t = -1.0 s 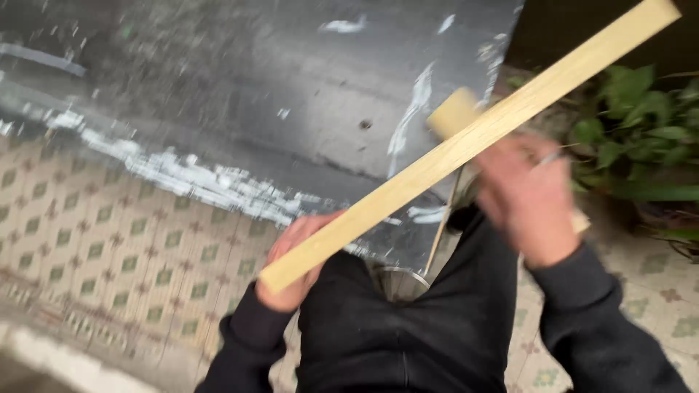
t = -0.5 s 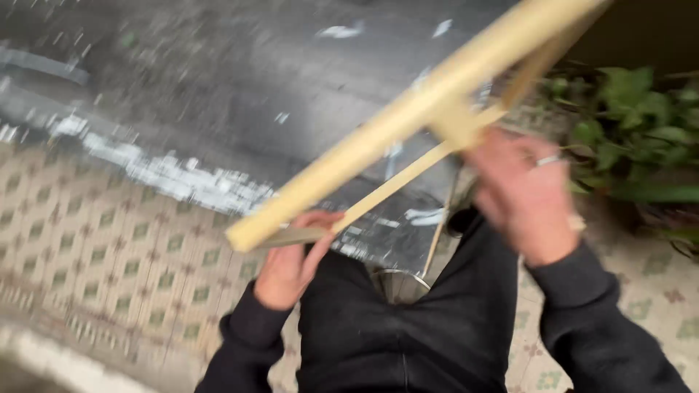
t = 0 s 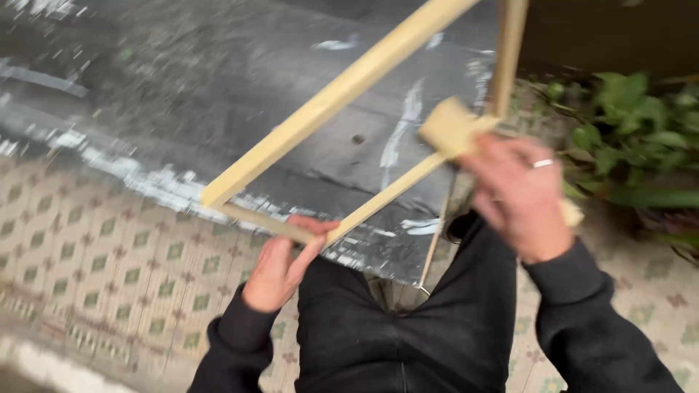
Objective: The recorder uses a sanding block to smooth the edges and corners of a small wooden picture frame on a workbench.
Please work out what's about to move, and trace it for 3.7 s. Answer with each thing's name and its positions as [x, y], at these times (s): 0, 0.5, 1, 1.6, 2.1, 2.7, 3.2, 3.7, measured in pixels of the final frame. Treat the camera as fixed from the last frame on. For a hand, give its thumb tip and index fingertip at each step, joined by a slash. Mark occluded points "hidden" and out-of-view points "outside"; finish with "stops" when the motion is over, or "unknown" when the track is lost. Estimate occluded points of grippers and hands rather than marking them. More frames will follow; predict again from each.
light wooden picture frame: [366, 76] [363, 65] [369, 66] [359, 62] [360, 74] [353, 79] [347, 84] [332, 89]
wooden sanding block with handle: [472, 147] [477, 139] [491, 130] [464, 145] [465, 144] [437, 174] [380, 240] [435, 181]
left hand: [320, 238]/[323, 232] [324, 233]/[326, 229] [325, 233]/[324, 231] [320, 236]/[319, 230] [325, 238]/[323, 233] [325, 237]/[316, 213] [306, 237]/[304, 217] [316, 235]/[312, 212]
right hand: [483, 186]/[469, 154] [487, 184]/[472, 153] [491, 177]/[475, 147] [482, 189]/[466, 155] [468, 204]/[449, 170] [436, 229]/[439, 203] [394, 280]/[366, 252] [444, 228]/[424, 204]

